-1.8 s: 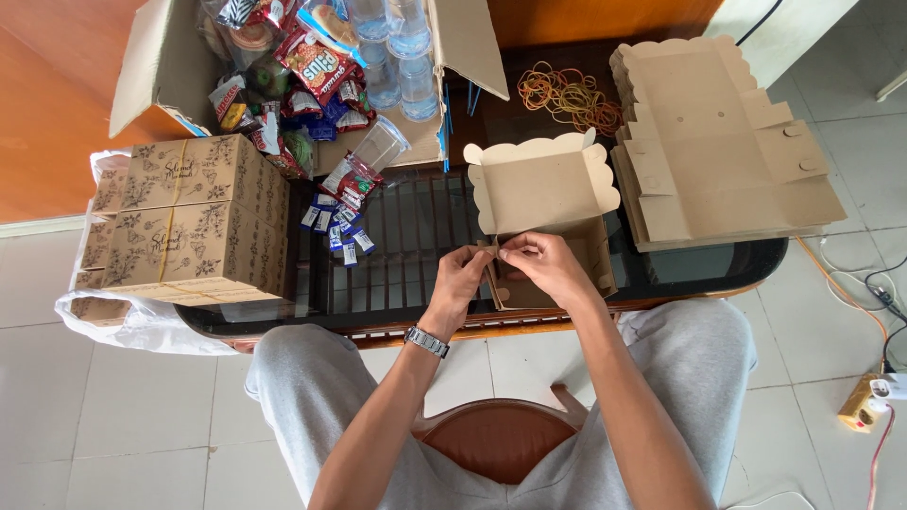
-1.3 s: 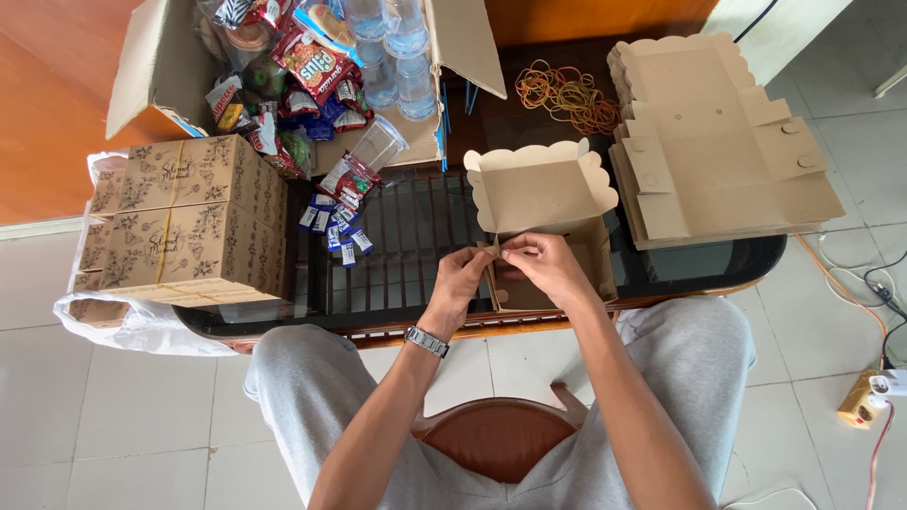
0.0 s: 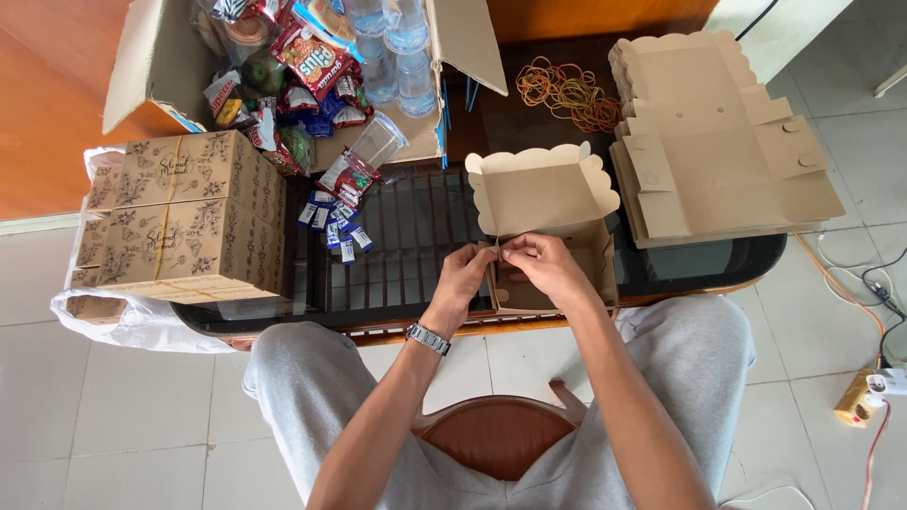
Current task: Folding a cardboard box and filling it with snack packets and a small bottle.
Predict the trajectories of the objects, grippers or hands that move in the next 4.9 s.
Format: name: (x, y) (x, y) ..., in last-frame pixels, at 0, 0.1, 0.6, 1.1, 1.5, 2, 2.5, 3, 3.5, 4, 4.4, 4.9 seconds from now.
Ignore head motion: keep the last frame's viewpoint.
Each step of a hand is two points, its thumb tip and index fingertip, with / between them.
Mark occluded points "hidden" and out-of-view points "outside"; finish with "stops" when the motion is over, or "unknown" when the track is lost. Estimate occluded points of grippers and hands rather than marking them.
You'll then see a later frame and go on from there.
small brown cardboard box with scalloped lid: (546, 229) (548, 230) (556, 230) (553, 229) (552, 229) (553, 228) (552, 229) (552, 229) (537, 225) (528, 228) stops
left hand: (494, 247)/(495, 264) (494, 245)/(500, 258) (509, 275)/(494, 245) (508, 274)/(491, 237) (512, 283)/(496, 229) (506, 271)/(497, 227) (509, 271)/(496, 231) (504, 273)/(494, 232) (494, 272)/(474, 234) (479, 275)/(464, 235) (476, 270)/(450, 228) (528, 264)/(537, 242)
right hand: (502, 255)/(500, 248) (504, 253)/(501, 250) (514, 249)/(509, 257) (501, 245)/(497, 250) (505, 248)/(502, 249) (509, 253)/(503, 252) (510, 252)/(503, 250) (507, 256)/(501, 246) (510, 267)/(484, 255) (511, 253)/(488, 245) (591, 220)/(587, 201) (583, 253)/(591, 246)

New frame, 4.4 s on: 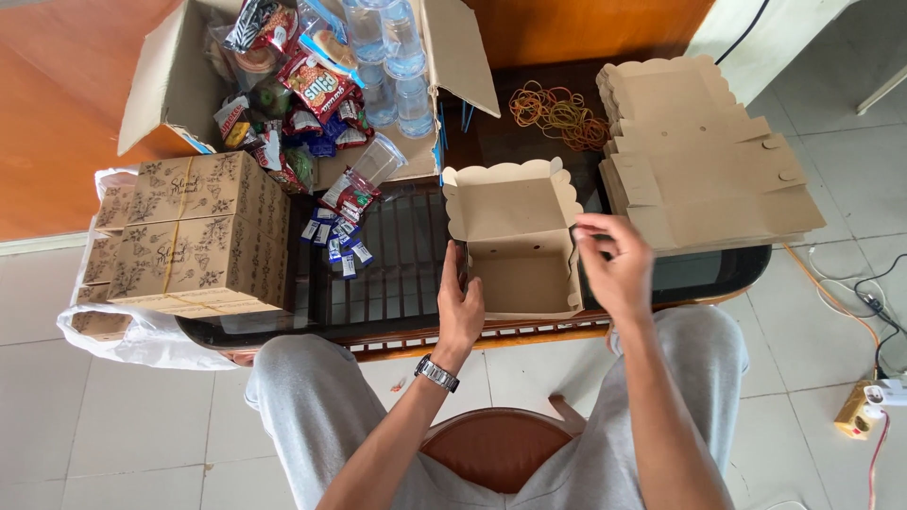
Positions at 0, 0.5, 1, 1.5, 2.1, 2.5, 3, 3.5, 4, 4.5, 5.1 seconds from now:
left hand: (473, 282)/(448, 242) (523, 274)/(530, 254) (576, 252)/(578, 235) (566, 258)/(570, 252) (550, 253)/(552, 248) (549, 259)/(551, 240) (552, 260)/(554, 244) (549, 249)/(556, 260) (561, 244)/(563, 249) (559, 243)/(559, 247) (554, 249)/(556, 255)
right hand: (581, 232)/(577, 214) (575, 264)/(583, 258) (581, 259)/(578, 255) (583, 251)/(581, 248) (579, 238)/(573, 240) (570, 242)/(565, 244) (567, 242)/(558, 252) (564, 246)/(563, 256) (563, 244)/(561, 253) (564, 241)/(563, 246) (559, 238)/(559, 245)

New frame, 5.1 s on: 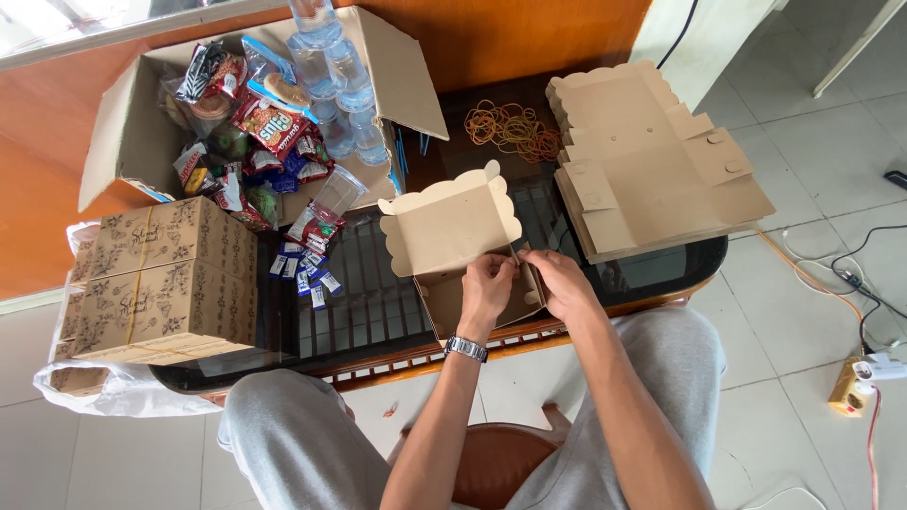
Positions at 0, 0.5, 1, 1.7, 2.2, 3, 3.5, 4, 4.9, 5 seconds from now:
small brown cardboard box with scalloped lid: (462, 259) (465, 260) (462, 261) (460, 262) (461, 260) (460, 261) (463, 260) (463, 261) (456, 282) (463, 287)
left hand: (512, 261)/(516, 266) (516, 260)/(520, 266) (514, 262)/(518, 267) (502, 264)/(511, 266) (498, 264)/(506, 265) (497, 268)/(507, 265) (498, 274)/(509, 270) (498, 274)/(502, 265) (400, 252)/(389, 245) (399, 261)/(400, 250)
right hand: (515, 250)/(518, 256) (523, 252)/(522, 256) (520, 250)/(519, 258) (505, 259)/(517, 266) (507, 260)/(515, 264) (516, 266)/(518, 269) (518, 263)/(521, 264) (522, 263)/(524, 268) (493, 267)/(533, 245) (500, 255)/(536, 225)

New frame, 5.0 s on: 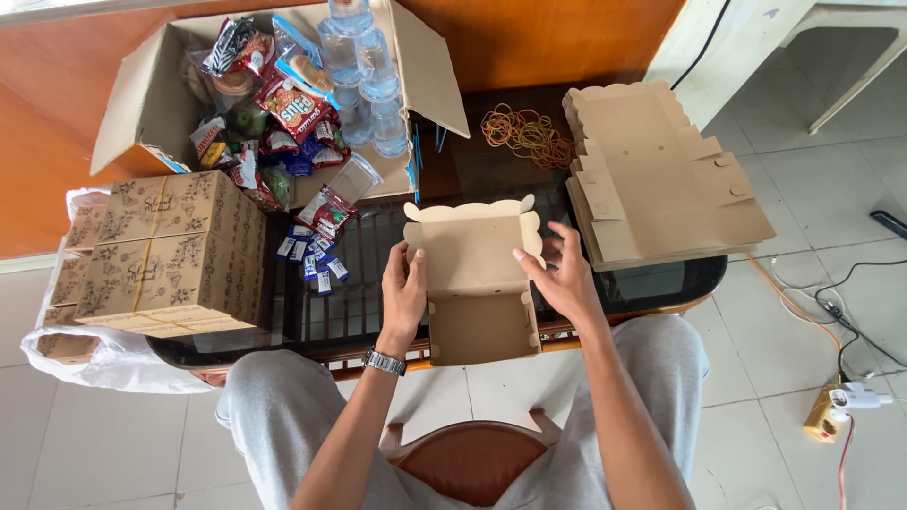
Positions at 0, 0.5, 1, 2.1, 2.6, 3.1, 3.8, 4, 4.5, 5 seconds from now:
small brown cardboard box with scalloped lid: (476, 283) (478, 295) (481, 298) (482, 305) (483, 303) (484, 306) (486, 306) (486, 303) (487, 277) (479, 265)
left hand: (415, 252)/(415, 242) (412, 254)/(402, 233) (411, 260)/(399, 237) (403, 250)/(406, 251) (412, 249)/(412, 251) (414, 253)/(413, 254) (419, 265)/(412, 265) (418, 258)/(415, 258) (425, 245)/(427, 229) (413, 248)/(400, 213)
right hand: (518, 255)/(553, 229) (535, 251)/(536, 212) (535, 249)/(542, 213) (526, 248)/(533, 218) (522, 262)/(523, 224) (515, 248)/(525, 222) (521, 237)/(530, 236) (517, 240)/(527, 239) (530, 221)/(540, 220) (456, 234)/(469, 226)

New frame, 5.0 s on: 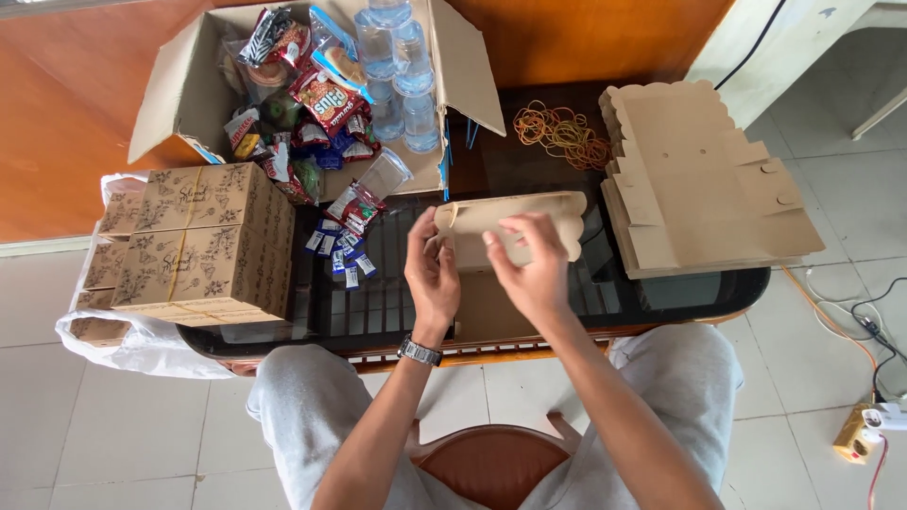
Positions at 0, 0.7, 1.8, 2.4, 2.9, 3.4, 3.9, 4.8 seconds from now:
small brown cardboard box with scalloped lid: (507, 266) (517, 270) (519, 272) (525, 275) (527, 267) (528, 264) (528, 258) (493, 247)
left hand: (440, 247)/(429, 211) (445, 241)/(458, 235) (451, 241)/(463, 243) (460, 244)/(464, 243) (453, 244)/(464, 240) (464, 247)/(466, 239) (467, 248)/(466, 241) (433, 234)/(425, 217)
right hand: (487, 235)/(501, 227) (477, 240)/(475, 236) (470, 247)/(472, 242) (469, 247)/(469, 242) (482, 248)/(479, 243) (475, 245)/(477, 240) (477, 245)/(479, 237) (525, 234)/(514, 224)

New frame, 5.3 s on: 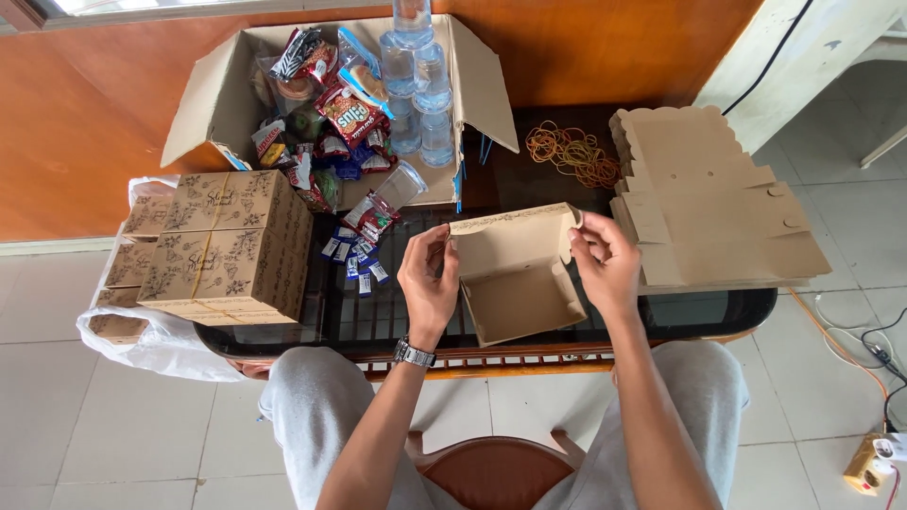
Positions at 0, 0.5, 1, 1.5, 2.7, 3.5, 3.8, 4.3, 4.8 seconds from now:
small brown cardboard box with scalloped lid: (516, 272) (484, 286) (455, 292) (451, 294) (451, 292) (452, 291) (451, 292) (446, 282) (441, 278)
left hand: (449, 244)/(444, 226) (454, 242)/(422, 235) (513, 265)/(509, 257) (503, 270)/(508, 268) (509, 278)/(511, 271) (505, 271)/(513, 274) (516, 276)/(514, 273) (510, 271)/(511, 270) (507, 269)/(507, 265)
right hand: (574, 235)/(579, 217) (551, 257)/(552, 245) (524, 270)/(519, 254) (520, 267)/(519, 257) (517, 272)/(520, 272) stops

